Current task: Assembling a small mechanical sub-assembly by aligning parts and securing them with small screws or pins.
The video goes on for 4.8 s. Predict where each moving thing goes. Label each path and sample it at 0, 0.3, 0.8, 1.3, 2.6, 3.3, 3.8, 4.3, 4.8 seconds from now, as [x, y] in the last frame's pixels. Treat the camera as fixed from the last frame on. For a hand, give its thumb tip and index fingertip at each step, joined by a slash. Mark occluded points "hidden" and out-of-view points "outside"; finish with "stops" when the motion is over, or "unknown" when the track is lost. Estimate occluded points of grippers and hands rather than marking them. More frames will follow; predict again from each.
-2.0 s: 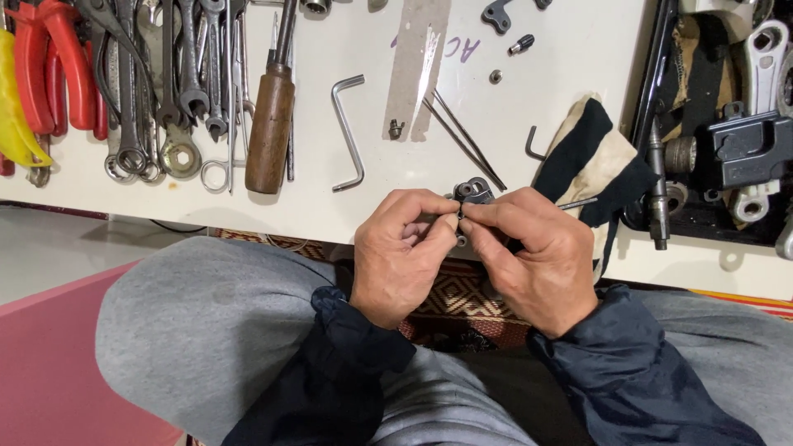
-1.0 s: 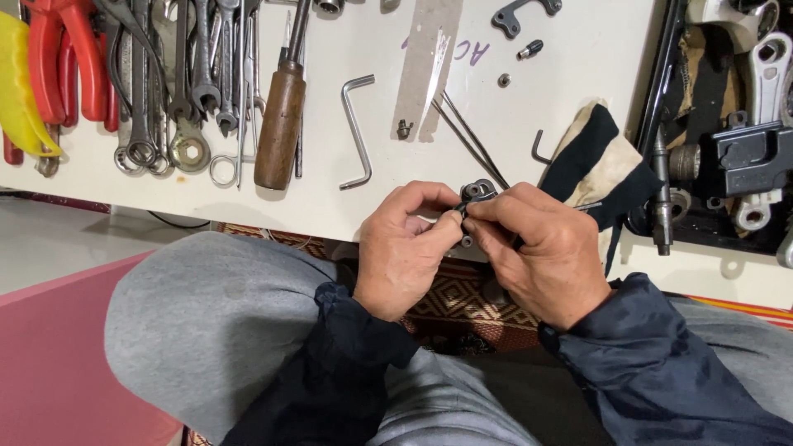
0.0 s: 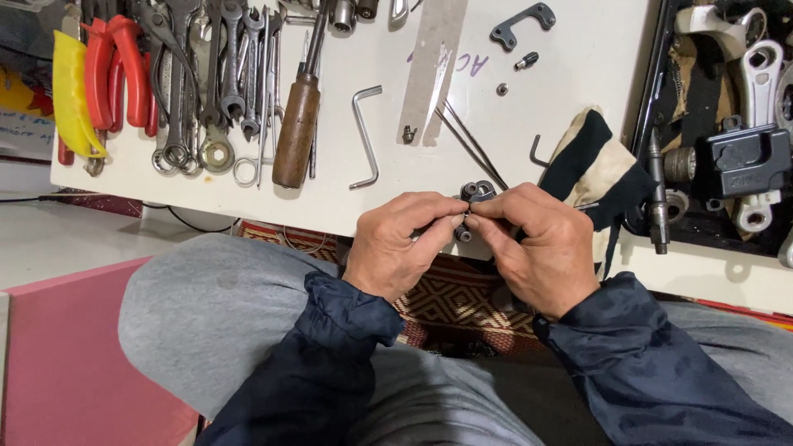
black lever arm with eyelet: [486, 190] [486, 190] [486, 190] [486, 190] [486, 190] [486, 190] [486, 190] [483, 183] [501, 179]
right hand: [475, 215]/[473, 209] [478, 217]/[472, 212] [478, 214]/[476, 212] [477, 216]/[478, 212] [473, 219]/[480, 202] [545, 176]/[543, 164] [510, 215]/[504, 202] [495, 210]/[506, 193] [495, 209]/[495, 180]

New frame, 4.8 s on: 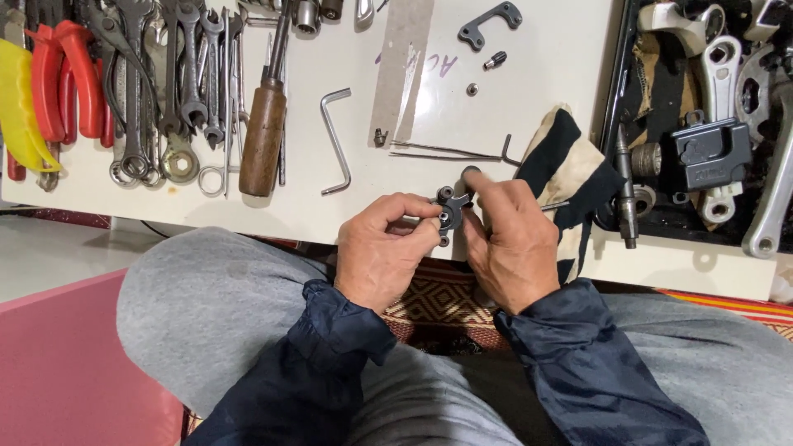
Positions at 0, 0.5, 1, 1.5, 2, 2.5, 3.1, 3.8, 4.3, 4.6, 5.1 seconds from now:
black lever arm with eyelet: [473, 181] [492, 195] [477, 222] [466, 222] [452, 226] [451, 225] [447, 223] [445, 222] [443, 221] [443, 221] [461, 221]
right hand: [469, 211]/[468, 182] [499, 211]/[500, 178] [492, 236]/[473, 216] [480, 236]/[467, 218] [464, 239]/[460, 225] [457, 236]/[460, 218] [457, 230]/[454, 208] [455, 230]/[454, 208] [455, 231]/[452, 210] [456, 231]/[453, 209] [473, 231]/[466, 213]

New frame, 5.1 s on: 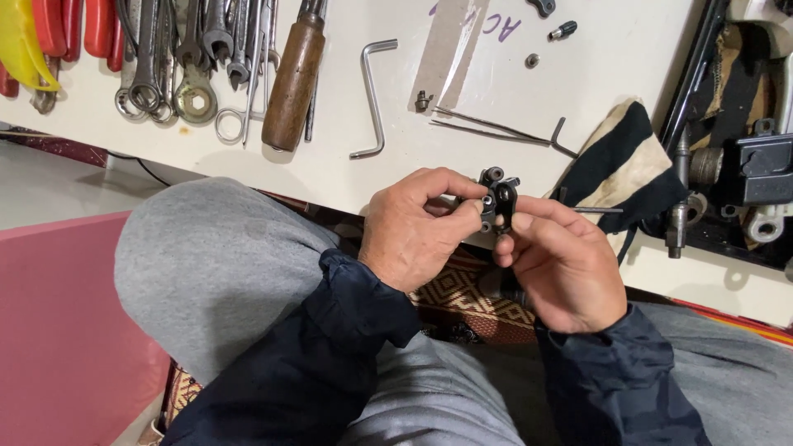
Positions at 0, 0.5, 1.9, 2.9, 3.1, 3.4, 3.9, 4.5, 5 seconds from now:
right hand: [514, 219]/[507, 199] [514, 223]/[509, 202] [508, 224]/[505, 205] [501, 221]/[493, 216] [503, 221]/[493, 222] [504, 219]/[493, 223] [503, 218]/[495, 219] [506, 221]/[499, 206] [499, 219]/[498, 214]

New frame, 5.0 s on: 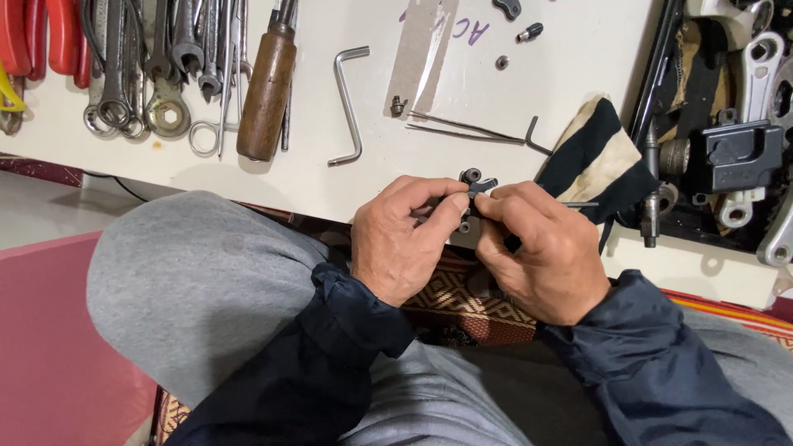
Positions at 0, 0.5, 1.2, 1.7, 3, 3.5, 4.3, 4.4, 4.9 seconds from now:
black lever arm with eyelet: [473, 204] [469, 204] [470, 209] [480, 213] [500, 186] stops
left hand: [460, 194]/[460, 187] [456, 196]/[461, 185] [450, 199]/[463, 186] [464, 214]/[461, 192] [464, 205]/[464, 194] [463, 205]/[459, 198] [462, 208]/[461, 201] [461, 207]/[460, 198] [472, 212]/[471, 196]
right hand: [477, 215]/[476, 211] [471, 217]/[471, 218] [480, 220]/[475, 205] [493, 228]/[480, 199] [488, 216]/[488, 204] stops

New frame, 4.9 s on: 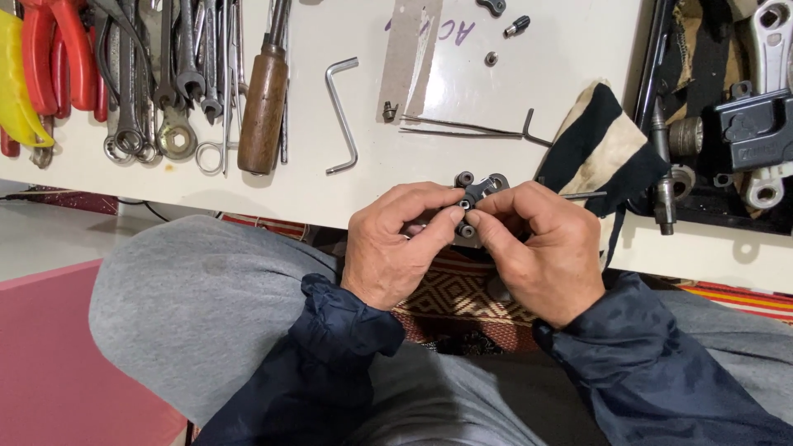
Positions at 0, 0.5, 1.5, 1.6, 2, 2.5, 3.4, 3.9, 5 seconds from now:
right hand: [476, 213]/[479, 211] [475, 219]/[482, 209] [473, 214]/[489, 202] [472, 215]/[488, 201] [474, 215]/[486, 199] [473, 213]/[485, 197] [473, 215]/[483, 199] [473, 215]/[487, 199] [479, 218]/[489, 196]

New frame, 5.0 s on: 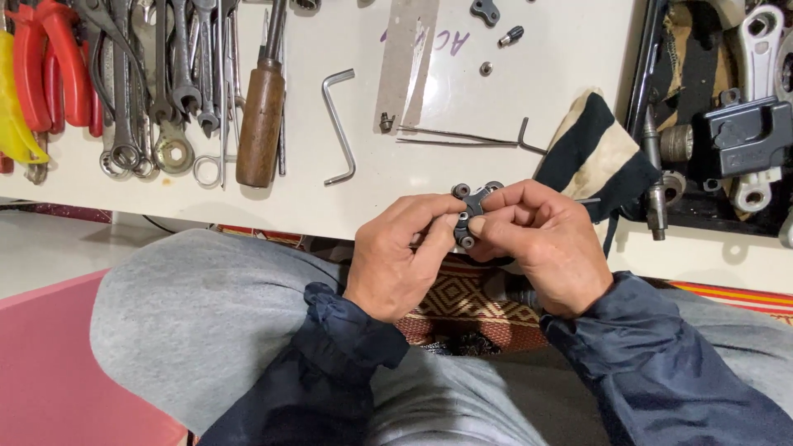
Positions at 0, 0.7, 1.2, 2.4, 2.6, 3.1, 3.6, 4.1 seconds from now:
black lever arm with eyelet: [493, 190] [493, 190] [493, 190] [493, 190] [493, 190] [493, 190] [493, 190] [523, 205]
right hand: [475, 227]/[485, 205] [471, 226]/[482, 207] [471, 227]/[481, 207] [466, 225]/[481, 205] [469, 225]/[481, 207] [471, 227]/[481, 209] [494, 223]/[516, 200] [528, 223]/[533, 207]

